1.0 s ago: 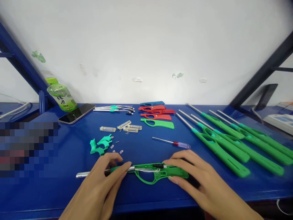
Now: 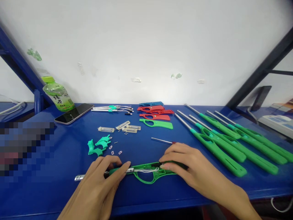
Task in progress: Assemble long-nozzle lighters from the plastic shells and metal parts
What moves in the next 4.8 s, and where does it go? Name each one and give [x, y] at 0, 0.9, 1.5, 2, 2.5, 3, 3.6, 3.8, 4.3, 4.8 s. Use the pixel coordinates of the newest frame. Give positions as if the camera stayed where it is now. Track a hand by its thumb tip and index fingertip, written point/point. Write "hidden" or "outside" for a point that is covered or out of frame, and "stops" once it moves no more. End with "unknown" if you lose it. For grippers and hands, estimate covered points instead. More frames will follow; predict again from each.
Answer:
right hand: [163, 164]/[159, 167] [167, 162]/[163, 164] [166, 168]/[160, 168] [169, 166]/[161, 169] [169, 165]/[162, 169] [171, 167]/[164, 168] [171, 173]/[167, 176] [171, 175]/[166, 176] [165, 180]/[163, 177] [167, 177]/[163, 177]

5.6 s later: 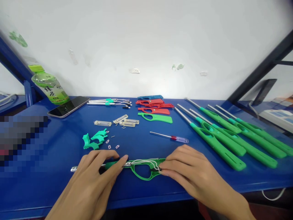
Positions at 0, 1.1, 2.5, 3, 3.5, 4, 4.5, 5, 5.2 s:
teal plastic trigger: [94, 145] hidden [151, 172] stops
right hand: [163, 172]/[160, 171] [163, 173]/[159, 171] [164, 172]/[163, 172] [165, 172]/[165, 173] [165, 170]/[167, 171] [165, 169]/[167, 171] [165, 172]/[166, 172] stops

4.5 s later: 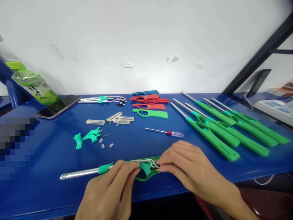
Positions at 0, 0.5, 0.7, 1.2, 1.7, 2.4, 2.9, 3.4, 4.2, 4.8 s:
metal nozzle tube with teal collar and wires: [105, 169] [105, 169] [105, 169] [96, 170] [94, 167] [93, 170] [93, 172] [104, 168] [88, 174] [101, 170]
left hand: [132, 169]/[139, 166] [131, 171]/[139, 167] [130, 171]/[138, 167] [127, 172]/[138, 164] [125, 166]/[139, 160] [124, 167]/[139, 161] [126, 175]/[140, 161] [127, 185]/[138, 168] [122, 174]/[136, 163] [118, 171]/[126, 165]
right hand: [159, 168]/[160, 168] [158, 170]/[159, 168] [158, 171]/[159, 169] [159, 170]/[158, 168] [158, 169]/[156, 169] [157, 169]/[155, 168] [158, 172]/[156, 170] [158, 170]/[159, 172] [158, 172]/[158, 164] [157, 175]/[151, 161]

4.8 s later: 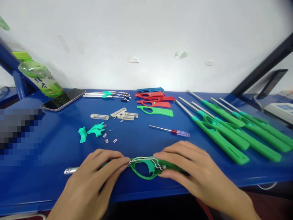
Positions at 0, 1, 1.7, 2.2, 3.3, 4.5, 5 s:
metal nozzle tube with teal collar and wires: [105, 165] [112, 165] stops
clear plastic gas tank: [126, 118] [126, 118] [126, 118] [125, 118] [148, 129] [152, 128] [153, 128]
small pinkish-white lever clip: [107, 141] [107, 141] [107, 141] [108, 140] [129, 126] [138, 122] [140, 122]
left hand: [122, 166]/[130, 161] [98, 119]/[105, 118] [103, 132]/[108, 135] [104, 140]/[108, 142] [131, 122]/[128, 130] [143, 113]/[139, 114] [144, 114]/[140, 123]
right hand: [161, 173]/[155, 159] [173, 166]/[162, 165] [128, 111]/[131, 111] [125, 121]/[126, 114] [146, 133]/[144, 129] [151, 133]/[148, 129] [152, 132]/[150, 128]

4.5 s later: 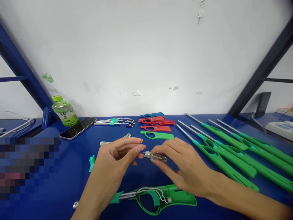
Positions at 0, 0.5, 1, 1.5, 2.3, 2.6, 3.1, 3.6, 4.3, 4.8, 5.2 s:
metal nozzle tube with teal collar and wires: [117, 197] [117, 197] [117, 197] [117, 197] [117, 197] [117, 197] [117, 197] [103, 200] [112, 200] stops
clear plastic gas tank: [156, 156] [157, 156] [159, 154] [158, 157] [157, 162] [157, 165] [159, 164] [189, 175] [180, 185] stops
small pinkish-white lever clip: [143, 152] [145, 152] [148, 153] [150, 156] [152, 160] [152, 164] [152, 163] [176, 173] [166, 184] stops
left hand: [147, 144]/[144, 143] [148, 144]/[145, 152] [152, 150]/[147, 156] [153, 148]/[150, 166] [159, 153]/[145, 172] [158, 158]/[146, 175] [157, 154]/[149, 173] [156, 181]/[160, 183] [156, 180]/[164, 183] [156, 184]/[166, 185] [156, 185]/[165, 186]
right hand: [155, 161]/[152, 157] [156, 160]/[153, 156] [157, 157]/[155, 154] [160, 159]/[155, 155] [160, 166]/[156, 169] [163, 169]/[157, 173] [161, 168]/[164, 174] [189, 177]/[183, 175] [181, 187]/[171, 184] stops

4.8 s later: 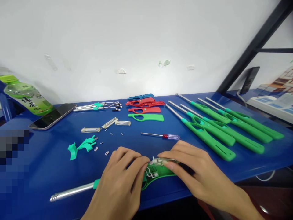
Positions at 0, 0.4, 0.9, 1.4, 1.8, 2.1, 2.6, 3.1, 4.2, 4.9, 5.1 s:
metal nozzle tube with teal collar and wires: [97, 184] [96, 184] [97, 184] [96, 184] [96, 184] [97, 184] [97, 184] [98, 184] [83, 189] [86, 188] [86, 188]
small pinkish-white lever clip: [151, 163] [151, 162] [151, 162] [151, 162] [151, 163] hidden hidden hidden [155, 163] [156, 166] [156, 167]
left hand: [141, 163]/[151, 163] [141, 164]/[151, 164] [142, 163]/[152, 164] [142, 162]/[151, 162] [143, 163]/[152, 165] [142, 164]/[152, 166] [141, 163]/[150, 162] [144, 165]/[151, 168] [130, 171]/[139, 163] [128, 174]/[139, 170] [127, 175]/[139, 169]

